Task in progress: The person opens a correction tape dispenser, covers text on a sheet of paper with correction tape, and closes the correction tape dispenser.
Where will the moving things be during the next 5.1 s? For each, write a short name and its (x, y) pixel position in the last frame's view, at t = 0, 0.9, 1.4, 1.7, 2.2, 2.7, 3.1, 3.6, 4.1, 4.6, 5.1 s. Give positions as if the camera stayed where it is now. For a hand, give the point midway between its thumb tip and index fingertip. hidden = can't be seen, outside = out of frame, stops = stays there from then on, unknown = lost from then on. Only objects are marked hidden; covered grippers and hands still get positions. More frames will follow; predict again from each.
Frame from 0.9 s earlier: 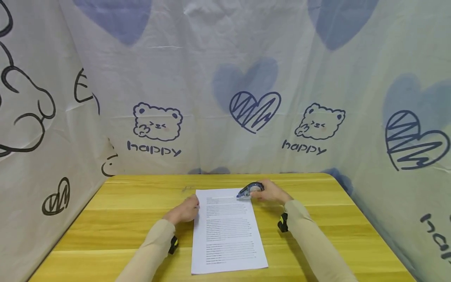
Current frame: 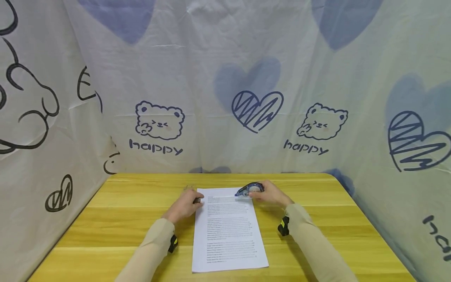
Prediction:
blue correction tape dispenser: (250, 190) (248, 190) (246, 189) (246, 187) (246, 187) (243, 188) (242, 189) (241, 189) (241, 191) stops
small dark dispenser cap: (197, 201) (206, 194) (209, 191) (211, 192) (218, 190) (220, 189) (223, 189) (225, 189) (226, 190) (225, 193) (224, 193)
left hand: (204, 198) (210, 194) (213, 192) (216, 190) (222, 189) (223, 187) (225, 187) (226, 187) (228, 188) stops
right hand: (246, 191) (244, 190) (243, 189) (242, 186) (242, 185) (241, 185) (240, 186) (238, 187) (237, 189) stops

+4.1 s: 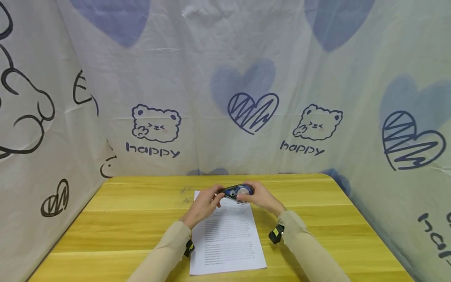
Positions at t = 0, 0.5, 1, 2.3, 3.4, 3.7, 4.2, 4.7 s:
blue correction tape dispenser: (238, 192) (237, 194) (236, 195) (238, 199) (267, 199) (274, 199) (285, 198) hidden
small dark dispenser cap: (223, 191) (222, 194) (221, 195) (225, 196) (258, 195) (265, 195) (277, 195) hidden
left hand: (225, 190) (224, 193) (223, 193) (223, 195) (211, 199) (209, 199) (207, 201) unknown
right hand: (234, 190) (234, 192) (233, 192) (235, 196) (263, 197) (270, 197) (281, 198) unknown

